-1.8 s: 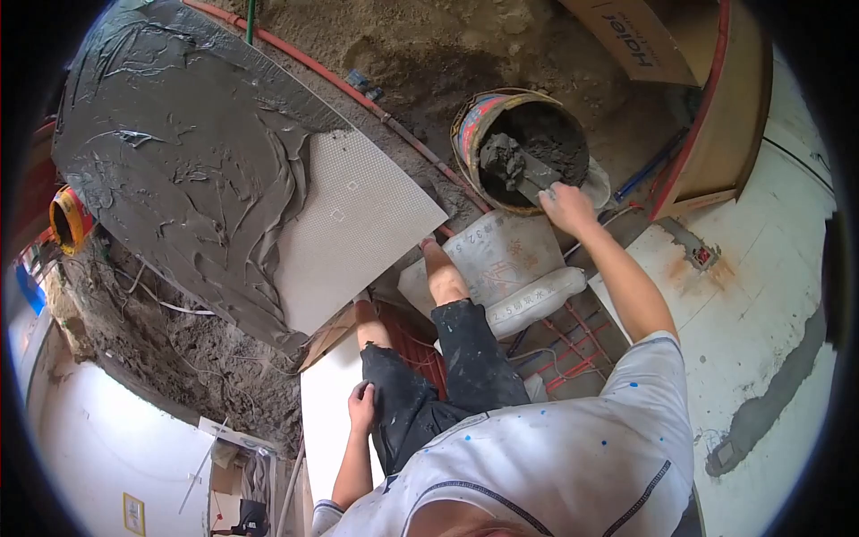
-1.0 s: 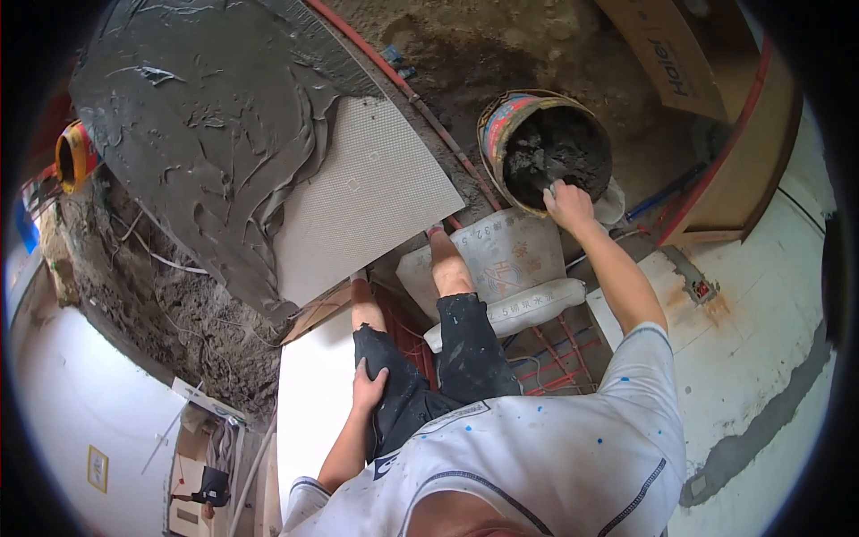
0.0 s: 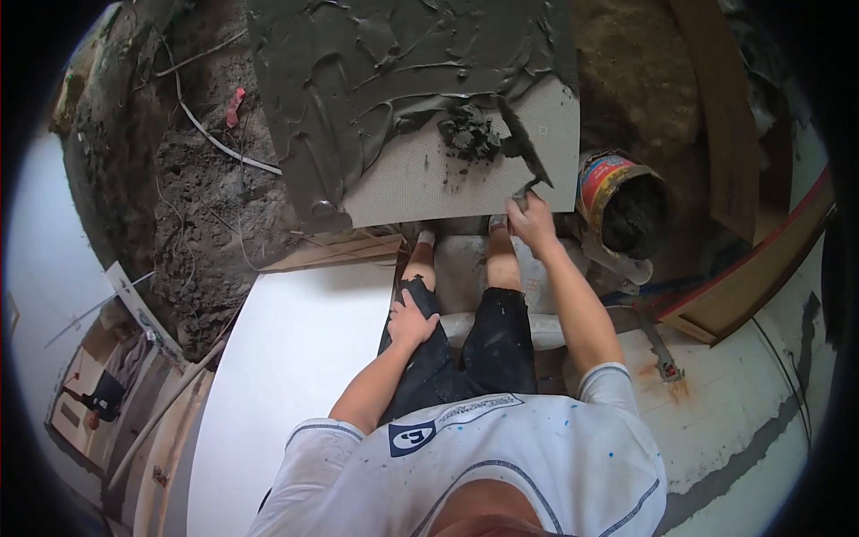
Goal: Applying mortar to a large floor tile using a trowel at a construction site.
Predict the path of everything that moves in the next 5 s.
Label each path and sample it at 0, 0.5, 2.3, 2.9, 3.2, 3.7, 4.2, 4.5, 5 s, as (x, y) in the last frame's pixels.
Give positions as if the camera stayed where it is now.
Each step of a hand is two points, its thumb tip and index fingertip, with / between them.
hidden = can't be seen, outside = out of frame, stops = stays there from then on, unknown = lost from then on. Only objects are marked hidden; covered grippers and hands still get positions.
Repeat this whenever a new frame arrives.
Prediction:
steel trowel with wooden handle: (526, 153) (424, 143) (508, 168) (534, 164) (558, 155) (617, 129) (440, 139) (521, 107) (498, 93)
left hand: (436, 318)/(402, 292) (437, 318)/(405, 300) (440, 309)/(409, 289) (443, 303)/(412, 283) (442, 303)/(412, 283) (448, 304)/(418, 283) (450, 307)/(418, 288) (445, 314)/(414, 299) (436, 315)/(408, 300)
right hand: (510, 201)/(520, 204) (449, 161)/(460, 175) (534, 169)/(550, 176) (538, 198)/(549, 204) (553, 194)/(562, 200) (621, 150)/(621, 158) (473, 149)/(487, 159) (518, 145)/(530, 156) (511, 109)/(519, 125)

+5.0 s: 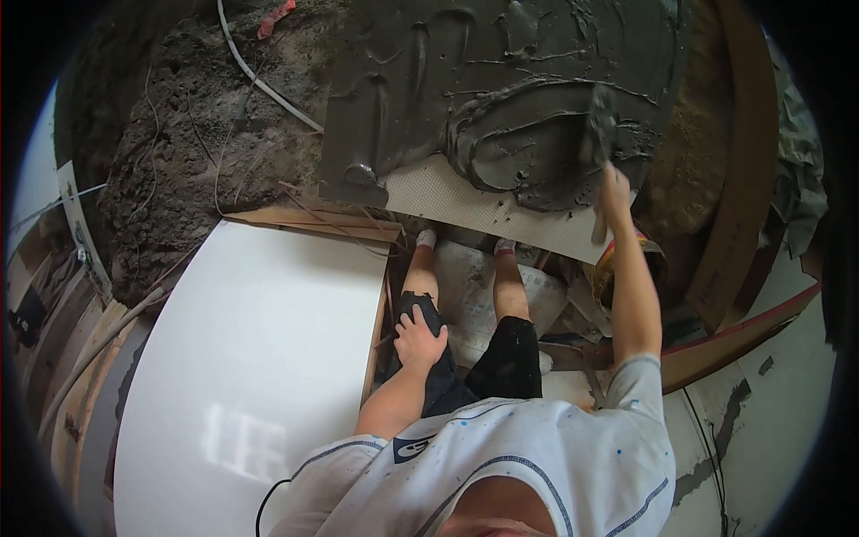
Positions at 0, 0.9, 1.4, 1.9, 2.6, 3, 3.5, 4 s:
steel trowel with wooden handle: (600, 140) (559, 218) (498, 228) (494, 239) (479, 278) (504, 228) (509, 277) (640, 325)
left hand: (446, 328)/(417, 304) (440, 327)/(411, 304) (439, 326)/(411, 301) (447, 325)/(424, 294) (445, 336)/(422, 310) (447, 341)/(425, 316) (436, 344)/(413, 321) (438, 344)/(419, 318)
right hand: (607, 161)/(604, 177) (531, 240)/(526, 252) (488, 257)/(489, 267) (504, 265)/(494, 276) (474, 301)/(475, 307) (477, 242)/(485, 237) (491, 313)/(494, 315) (632, 341)/(629, 348)

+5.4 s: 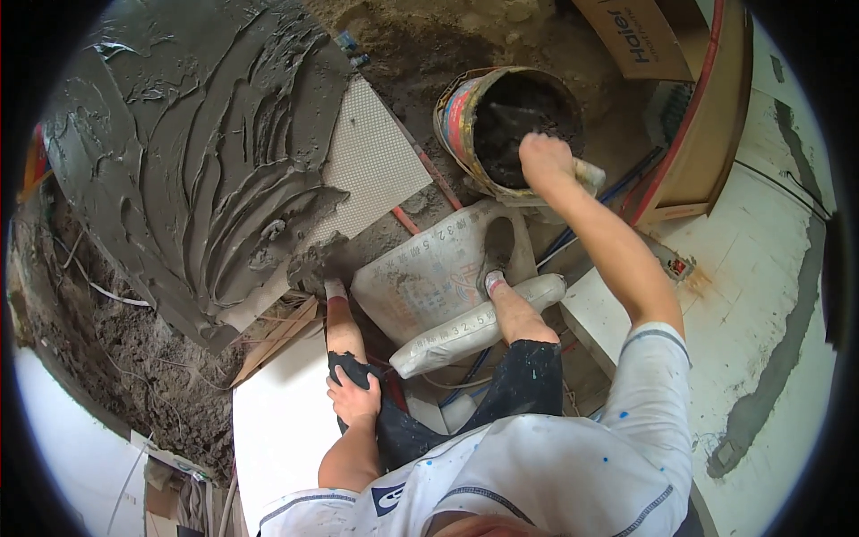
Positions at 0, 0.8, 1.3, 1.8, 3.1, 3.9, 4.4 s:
steel trowel with wooden handle: (526, 130) (522, 170) (513, 153) (514, 172) (398, 225) (327, 247) (304, 283)
right hand: (533, 155)/(536, 151) (524, 202)/(533, 203) (512, 180)/(520, 181) (509, 225)/(521, 215) (412, 256)/(413, 247) (336, 273)/(345, 283) (328, 301)/(345, 297)

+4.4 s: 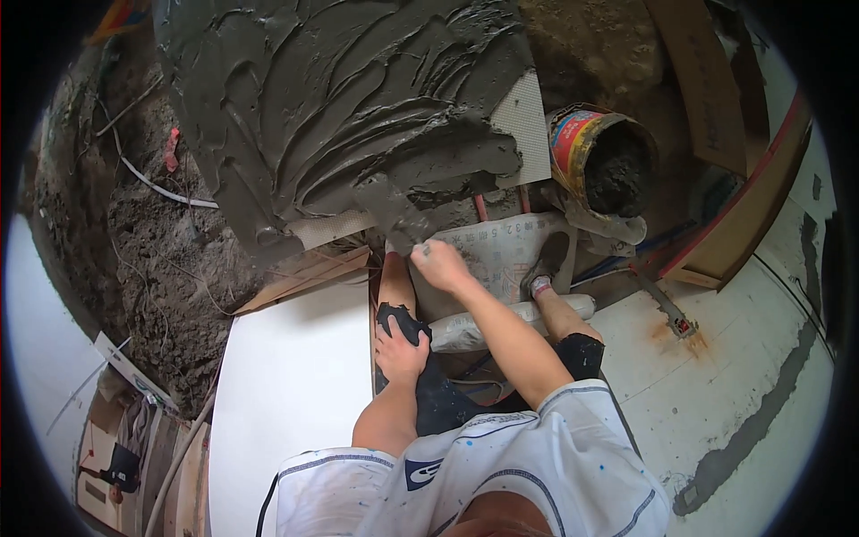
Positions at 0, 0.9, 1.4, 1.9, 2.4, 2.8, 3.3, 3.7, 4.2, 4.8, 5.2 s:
steel trowel with wooden handle: (400, 222) (462, 219) (537, 213) (455, 213) (539, 167) (517, 160) (511, 143) (547, 129) (557, 73) (517, 125) (393, 200)
right hand: (422, 246)/(434, 248) (481, 243)/(492, 248) (527, 241)/(534, 249) (465, 243)/(475, 247) (548, 200)/(547, 208) (517, 190)/(517, 208) (510, 173)/(516, 185) (558, 157)/(563, 161) (563, 94)/(564, 108) (517, 157)/(518, 170) (414, 220)/(430, 219)

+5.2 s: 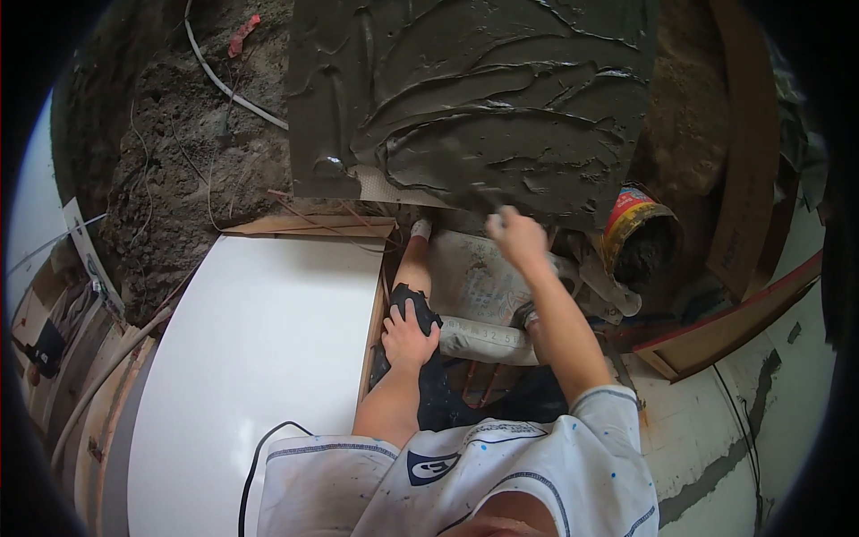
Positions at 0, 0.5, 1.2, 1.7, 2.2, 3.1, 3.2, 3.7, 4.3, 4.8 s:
steel trowel with wooden handle: (483, 192) (413, 237) (487, 138) (498, 183) (341, 227) outside (315, 62) (370, 26) (530, 144) (507, 203)
right hand: (495, 220)/(506, 225) (437, 260)/(446, 263) (486, 177)/(483, 197) (494, 218)/(501, 227) (357, 251)/(371, 247) outside/(339, 10) (341, 69)/(350, 84) (395, 55)/(422, 54) (553, 179)/(556, 187) (523, 244)/(525, 247)

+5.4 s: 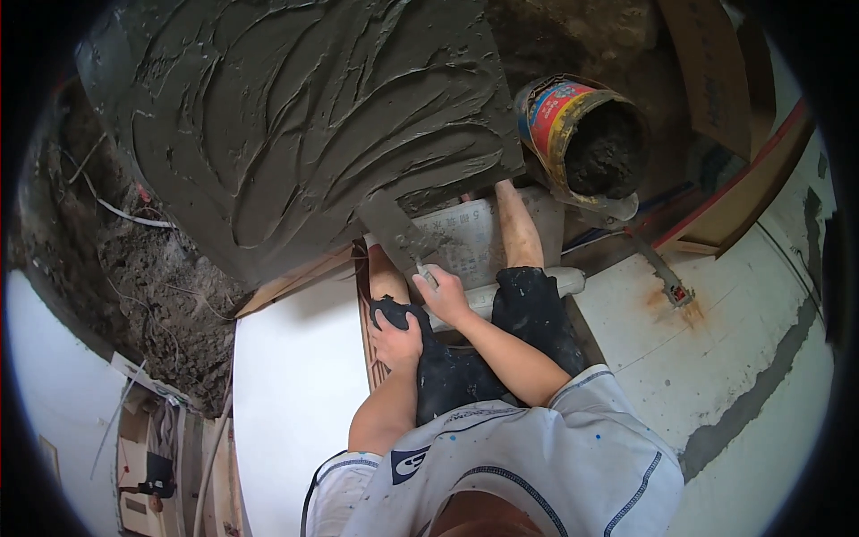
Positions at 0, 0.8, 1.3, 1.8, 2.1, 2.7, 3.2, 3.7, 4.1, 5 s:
steel trowel with wooden handle: (397, 236) (516, 160) (514, 29) (471, 7) (536, 13) outside outside (466, 75) (199, 56) (488, 178)
left hand: (408, 316)/(375, 312) (409, 316)/(374, 311) (420, 310)/(385, 307) (434, 303)/(398, 303) (449, 295)/(412, 294) unknown
right hand: (422, 273)/(427, 267) (528, 201)/(529, 200) (541, 61)/(543, 66) (498, 29)/(490, 17) (556, 40)/(554, 32) outside outside (508, 80)/(520, 81) (222, 37)/(240, 43) (516, 207)/(527, 204)

